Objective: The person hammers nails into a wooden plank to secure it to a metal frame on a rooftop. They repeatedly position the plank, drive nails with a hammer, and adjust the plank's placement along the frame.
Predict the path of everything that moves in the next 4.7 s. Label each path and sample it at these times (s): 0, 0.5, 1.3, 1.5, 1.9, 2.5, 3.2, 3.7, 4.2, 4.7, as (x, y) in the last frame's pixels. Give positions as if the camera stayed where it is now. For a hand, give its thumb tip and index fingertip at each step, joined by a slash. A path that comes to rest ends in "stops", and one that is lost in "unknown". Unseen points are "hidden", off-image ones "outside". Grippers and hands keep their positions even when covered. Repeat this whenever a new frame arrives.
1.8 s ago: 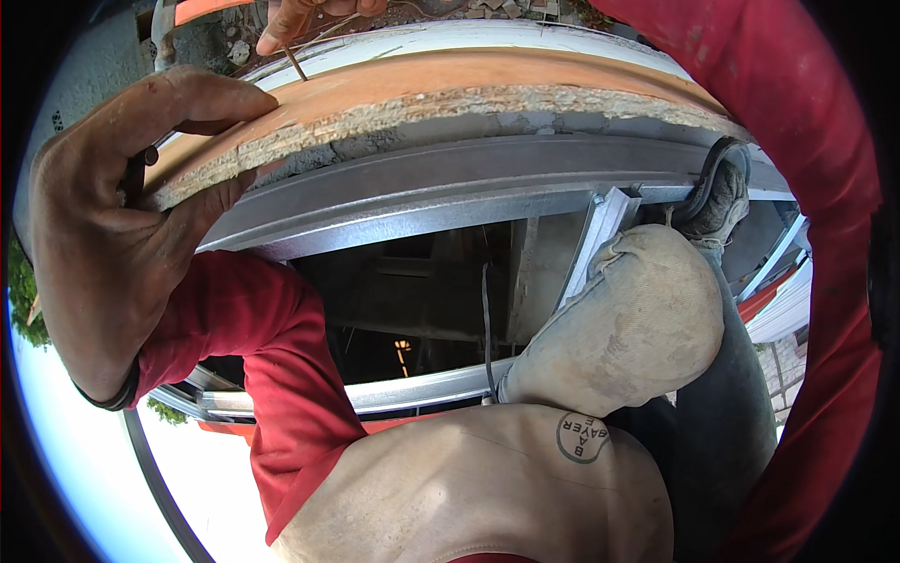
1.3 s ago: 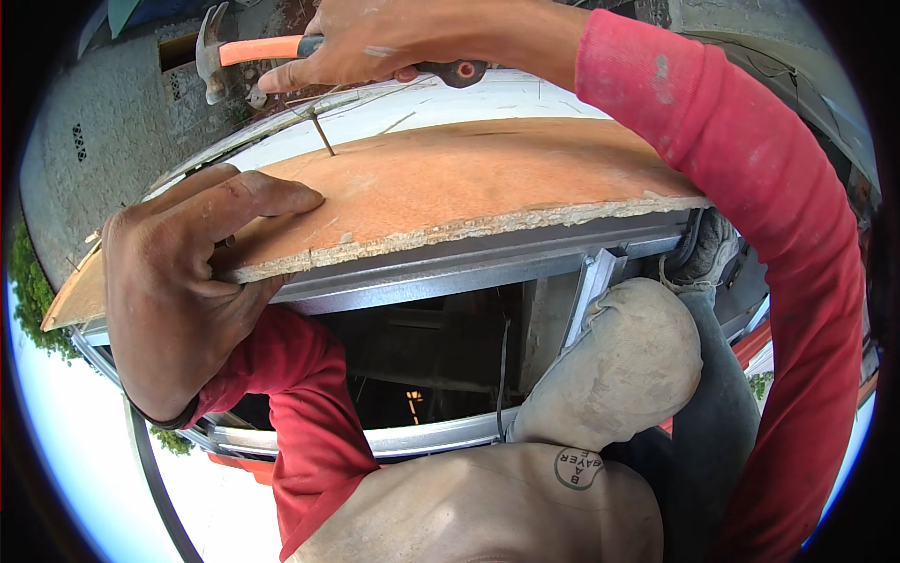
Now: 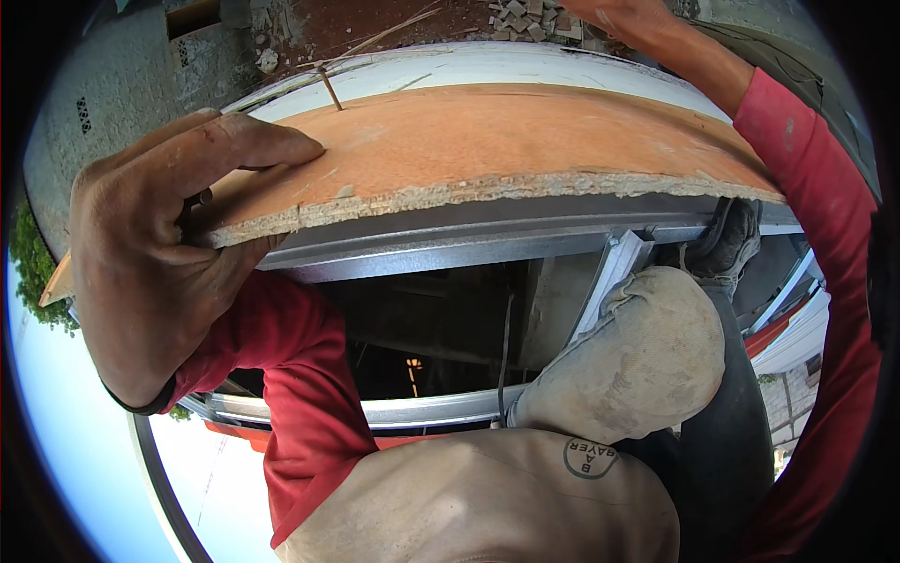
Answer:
orange-handled claw hammer: hidden (414, 3) outside (417, 8) (419, 35) outside (415, 11) (413, 30) outside outside
long plywood plank: (464, 141) (479, 139) (487, 139) (480, 138) (487, 143) (489, 141) (495, 139) (498, 140) (374, 138) (203, 160)
left hand: (289, 226)/(293, 150) (286, 224)/(294, 146) (267, 227)/(301, 145) (269, 234)/(298, 153) (293, 222)/(301, 155) (289, 220)/(297, 156) (289, 221)/(297, 154) (286, 218)/(297, 156) (286, 183)/(306, 149) (365, 208)/(303, 116)
right hand: outside (482, 22)/(491, 6) (493, 16)/(502, 10) outside (489, 47)/(489, 29) (486, 4)/outside (476, 36)/(475, 26) (481, 41)/(485, 34) (514, 50)/(612, 31) (597, 180)/(658, 92)

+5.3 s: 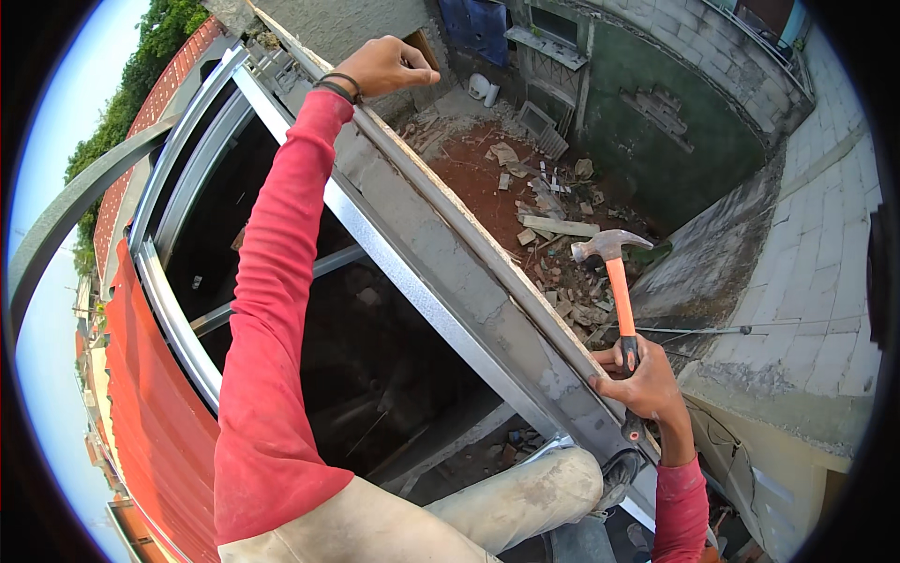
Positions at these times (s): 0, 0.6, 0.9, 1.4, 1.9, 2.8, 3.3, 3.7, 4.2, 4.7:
orange-handled claw hammer: (622, 300) (606, 299) (610, 301) (555, 223) (467, 129) (500, 105) (478, 128) (455, 148) (489, 114) (450, 156)
long plywood plank: (485, 246) (476, 226) (467, 222) (435, 197) (420, 188) (424, 184) (434, 202) (431, 198) (433, 199) (435, 227)
left hand: (448, 79)/(430, 79) (279, 66)/(302, 75) (297, 55)/(297, 80) (300, 42)/(278, 45) (294, 45)/(297, 38) (290, 43)/(295, 35) (300, 45)/(286, 41) (301, 43)/(299, 41) (301, 40)/(297, 41) (289, 44)/(297, 45)
right hand: (593, 380)/(613, 356) (592, 384)/(604, 354) (590, 390)/(606, 363) (564, 256)/(569, 264) (483, 149)/(477, 151) (511, 123)/(501, 128) (486, 149)/(484, 160) (470, 167)/(471, 165) (489, 146)/(490, 150) (467, 172)/(469, 169)

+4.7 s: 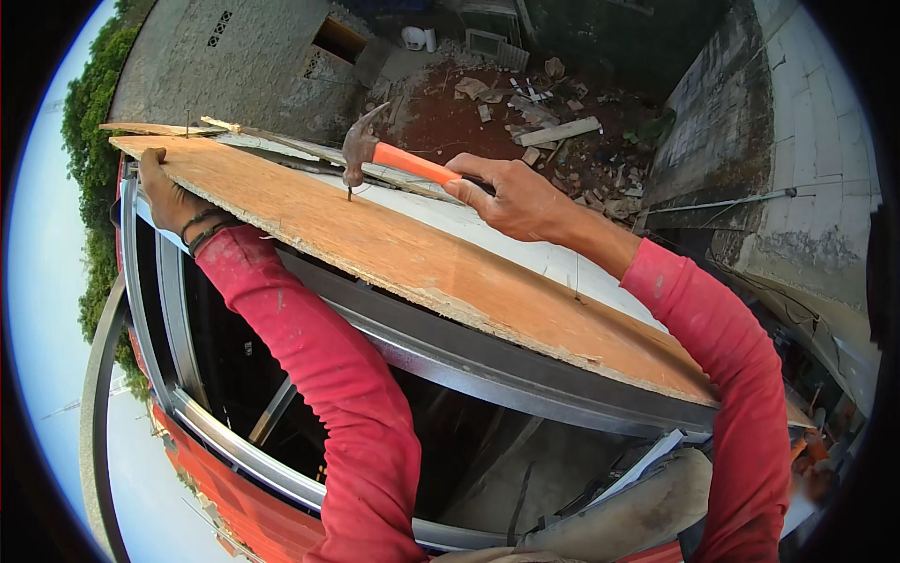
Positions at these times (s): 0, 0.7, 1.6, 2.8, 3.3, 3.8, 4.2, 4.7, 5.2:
orange-handled claw hammer: (415, 165) (413, 165) (409, 178) (720, 518) (764, 483) (808, 435) (801, 367) hidden hidden
long plywood plank: (443, 270) (447, 278) (449, 280) (645, 310) (703, 402) (733, 387) stops
left hand: (151, 154)/(163, 144) (147, 156)/(160, 148) (143, 161)/(160, 152) (168, 129)/(186, 139) (572, 334)/(579, 312) (718, 421)/(728, 392) (722, 400)/(718, 397) (720, 392)/(731, 378) (717, 399)/(728, 381)
right hand: (449, 179)/(448, 165) (450, 177)/(447, 165) (440, 195)/(439, 185) (704, 537)/(707, 536) (703, 529)/(703, 526) (791, 465)/(797, 452) (806, 389)/(807, 374) (809, 351)/(805, 349) (804, 356)/(800, 351)

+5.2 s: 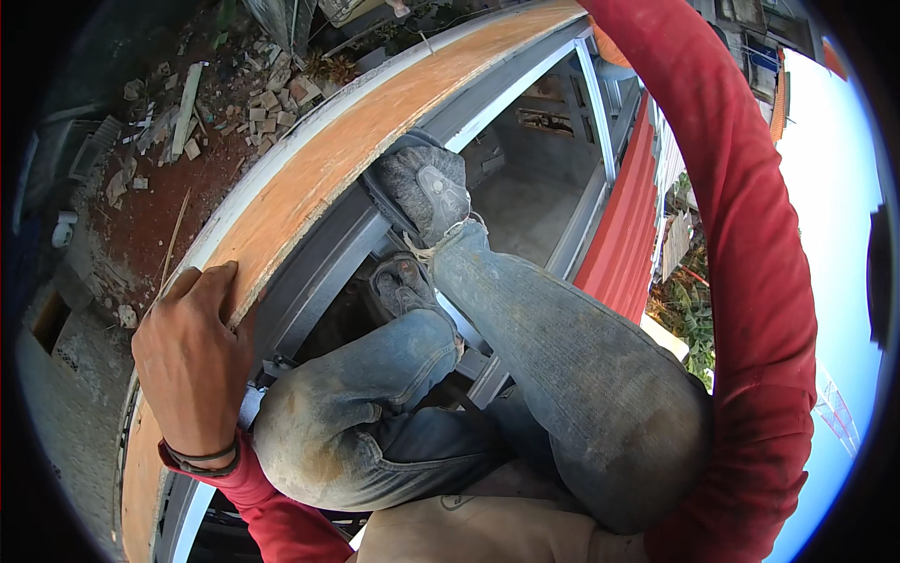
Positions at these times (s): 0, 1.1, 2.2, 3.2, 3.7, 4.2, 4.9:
orange-handled claw hammer: hidden hidden (426, 7) (425, 5) (424, 4) (437, 19) outside
long plywood plank: (316, 172) (305, 176) (306, 181) (299, 187) (296, 192) (296, 186) (277, 206)
left hand: (236, 305)/(219, 272) (236, 303)/(219, 273) (235, 301)/(218, 271) (232, 300)/(216, 282) (236, 300)/(219, 279) (234, 299)/(218, 278) (260, 291)/(220, 270)
right hand: outside outside outside outside outside (484, 1)/outside outside

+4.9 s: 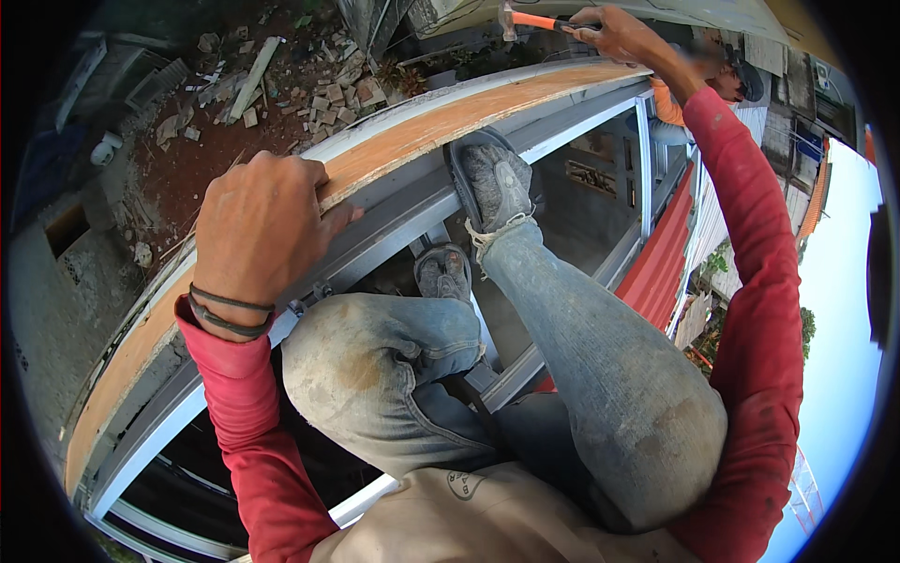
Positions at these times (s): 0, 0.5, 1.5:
orange-handled claw hammer: (536, 21) (663, 120) (641, 39)
long plywood plank: (380, 152) (249, 284) (249, 284)
handful of nails: hidden (155, 416) (538, 207)
left hand: (342, 216)/(310, 186) (133, 356)/(179, 337) (385, 78)/(472, 62)
right hand: (583, 40)/(575, 29) (648, 191)/(649, 193) (556, 172)/(576, 154)

